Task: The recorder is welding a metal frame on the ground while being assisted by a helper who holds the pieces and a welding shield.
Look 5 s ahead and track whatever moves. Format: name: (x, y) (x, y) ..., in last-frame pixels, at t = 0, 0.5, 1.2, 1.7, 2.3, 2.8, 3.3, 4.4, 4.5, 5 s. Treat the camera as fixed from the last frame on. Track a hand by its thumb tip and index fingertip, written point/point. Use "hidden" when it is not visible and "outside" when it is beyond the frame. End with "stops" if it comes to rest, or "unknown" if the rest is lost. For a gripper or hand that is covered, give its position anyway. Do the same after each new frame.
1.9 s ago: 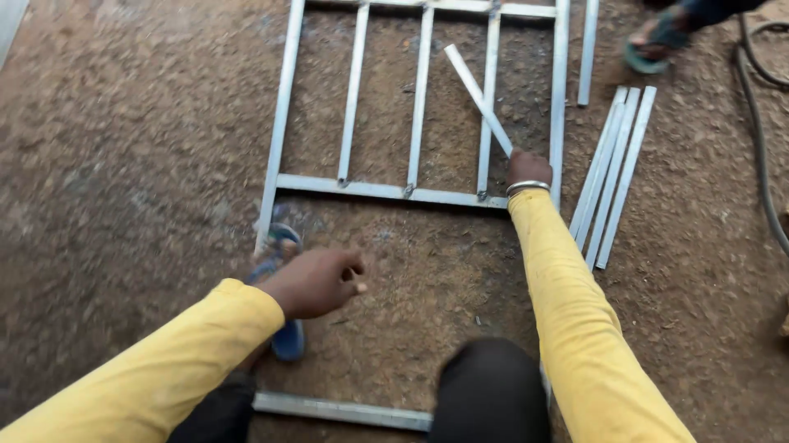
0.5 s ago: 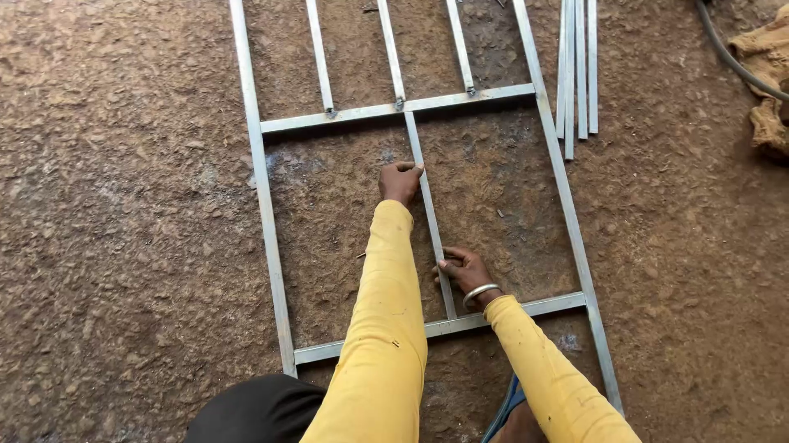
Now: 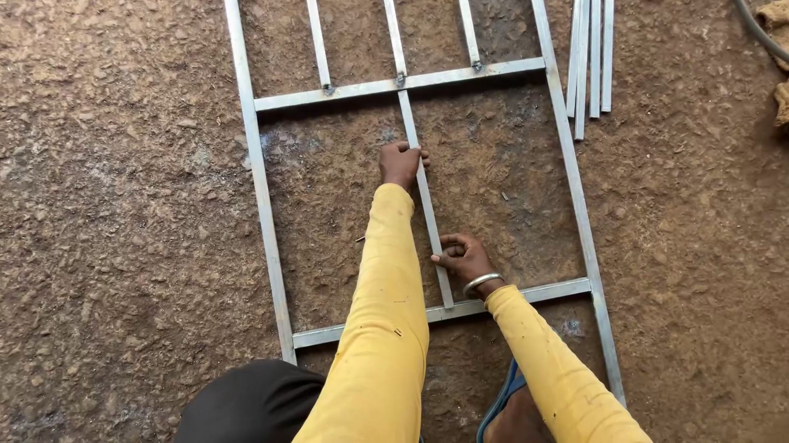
short square metal tube: (425, 199) (426, 186) (424, 171) (426, 174) (427, 177) (425, 176) (423, 171) (426, 167) (427, 179) (427, 172)
left hand: (419, 147)/(421, 150) (418, 136)/(420, 137) (418, 126)/(421, 127) (419, 128)/(421, 128) (418, 133)/(420, 131) (417, 135)/(420, 137) (425, 163)/(427, 172) stops
right hand: (433, 259)/(439, 247) (438, 271)/(435, 260) (443, 279)/(435, 253) (446, 279)/(436, 256) (449, 282)/(440, 262) (449, 279)/(441, 260) (445, 270)/(440, 255) (444, 263)/(443, 258) (444, 262)/(443, 258) (444, 235)/(443, 236)

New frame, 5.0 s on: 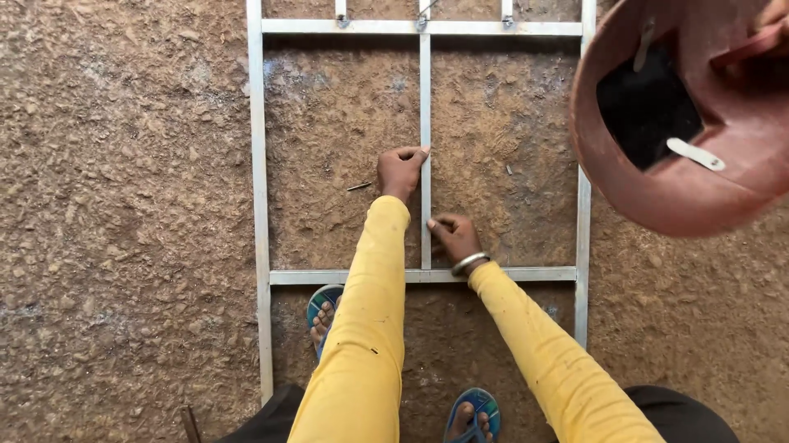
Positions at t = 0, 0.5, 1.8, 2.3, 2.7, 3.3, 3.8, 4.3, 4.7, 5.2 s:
short square metal tube: (425, 151) (425, 148) (423, 155) (426, 160) (425, 164) (426, 163) (425, 159) (421, 144) (420, 135) (418, 130)
left hand: (426, 147)/(422, 149) (426, 146)/(424, 148) (425, 150)/(422, 153) (427, 154)/(423, 156) (428, 156)/(425, 159) (429, 156)/(424, 158) (426, 154)/(423, 156) (422, 138)/(419, 142) (420, 128)/(423, 134) (420, 123)/(423, 128)
right hand: (427, 223)/(426, 222) (428, 203)/(427, 198) (427, 208)/(426, 204) (429, 211)/(427, 209) (430, 214)/(428, 211) (430, 213)/(429, 210) (429, 210)/(428, 206) (425, 195)/(425, 191) (417, 193)/(421, 187) (415, 185)/(424, 188)

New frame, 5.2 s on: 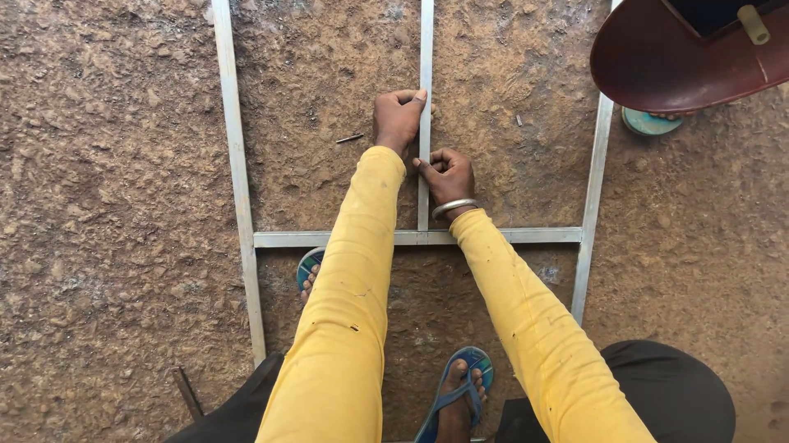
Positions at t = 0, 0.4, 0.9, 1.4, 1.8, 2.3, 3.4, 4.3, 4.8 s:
short square metal tube: (646, 54) (646, 54) (646, 54) (646, 54) (646, 54) (646, 54) (617, 72) (616, 219) (588, 192)
short square metal tube: (640, 38) (640, 38) (640, 38) (640, 38) (640, 38) (640, 38) (600, 57) (597, 178) (597, 178)
left hand: (425, 92)/(428, 98) (428, 90)/(429, 94) (431, 100)/(418, 99) (490, 103)/(488, 41) (476, 77)/(465, 45) (475, 77)/(461, 57) (469, 61)/(459, 35) (477, 183)/(481, 152) (487, 173)/(476, 143)
right hand: (416, 161)/(426, 165) (418, 158)/(427, 160) (552, 89)/(560, 84) (528, 128)/(560, 75) (519, 134)/(554, 85) (647, 12)/(666, 7) (590, 88)/(559, 98) (594, 240)/(614, 234) (567, 198)/(560, 197)

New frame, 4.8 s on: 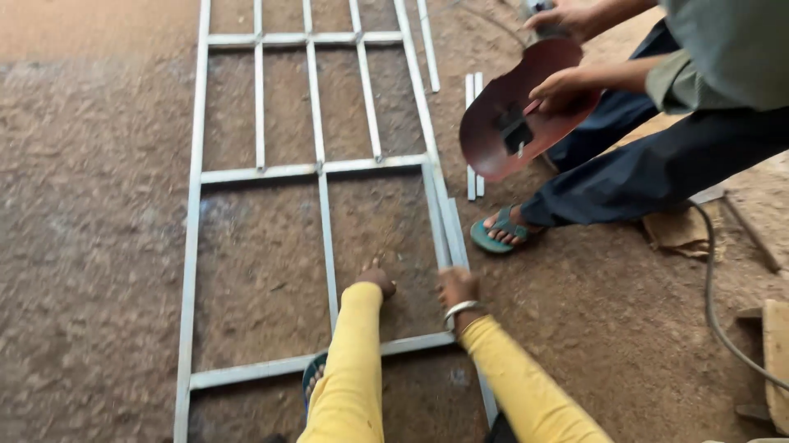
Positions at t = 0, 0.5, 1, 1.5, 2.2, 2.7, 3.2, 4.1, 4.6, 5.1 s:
short square metal tube: (441, 246) (407, 242) (398, 240) (401, 234) stops
left hand: (393, 282)/(381, 266) (406, 222)/(402, 224) (398, 226)/(394, 226) (401, 226)/(397, 229) (402, 226)/(397, 228) (402, 228)/(398, 232) (402, 229)/(399, 233) (402, 228)/(400, 236) stops
right hand: (445, 270)/(442, 272) (422, 328)/(424, 321) (413, 329)/(414, 318) (416, 321)/(418, 311) (416, 315)/(418, 312) (417, 317)/(419, 314) (417, 318)/(419, 314) (420, 312)/(421, 310) (423, 314)/(425, 310) (425, 320)/(426, 317)

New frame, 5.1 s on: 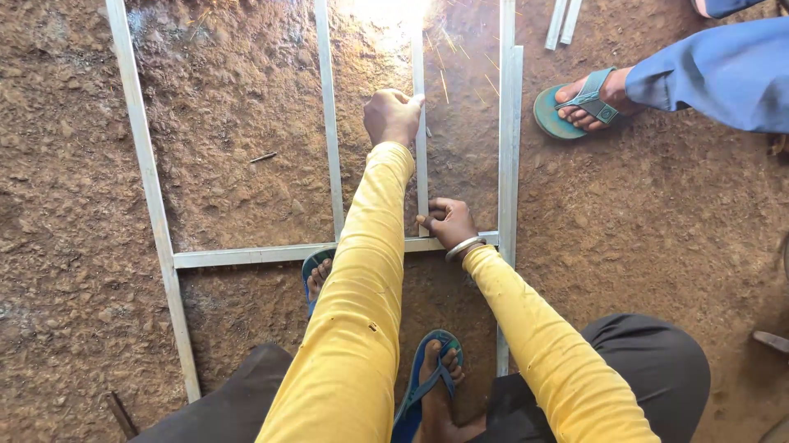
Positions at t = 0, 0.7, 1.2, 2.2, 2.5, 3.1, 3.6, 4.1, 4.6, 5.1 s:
left hand: (422, 98)/(412, 106) (423, 82)/(412, 88) (423, 81)/(412, 89) (421, 81)/(413, 96) (422, 83)/(419, 103) (424, 83)/(420, 105) (424, 84)/(420, 103) stops
right hand: (419, 219)/(421, 210) (417, 204)/(421, 197) (421, 203)/(424, 196) (419, 202)/(422, 193) (419, 204)/(422, 195) (420, 204)/(422, 196) (420, 205)/(421, 196) (420, 204)/(423, 196) (420, 202)/(422, 192) (422, 191)/(421, 190)

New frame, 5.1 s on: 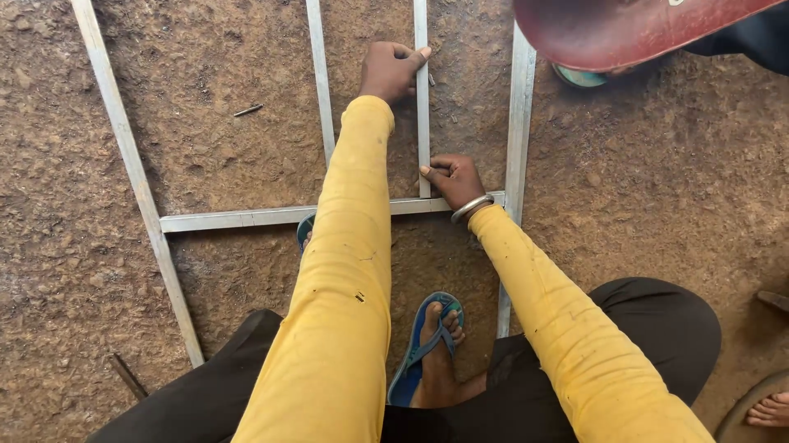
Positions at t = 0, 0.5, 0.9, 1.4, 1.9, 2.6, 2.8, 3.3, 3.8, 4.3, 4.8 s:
right hand: (422, 170)/(421, 170) (421, 168)/(421, 170) (423, 168)/(422, 171) (422, 168)/(421, 171) (421, 169)/(421, 170) (421, 170)/(425, 166) (420, 169)/(423, 169) (420, 168)/(421, 166) (419, 169)/(421, 169) (421, 167)/(422, 165) (432, 161)/(434, 158)

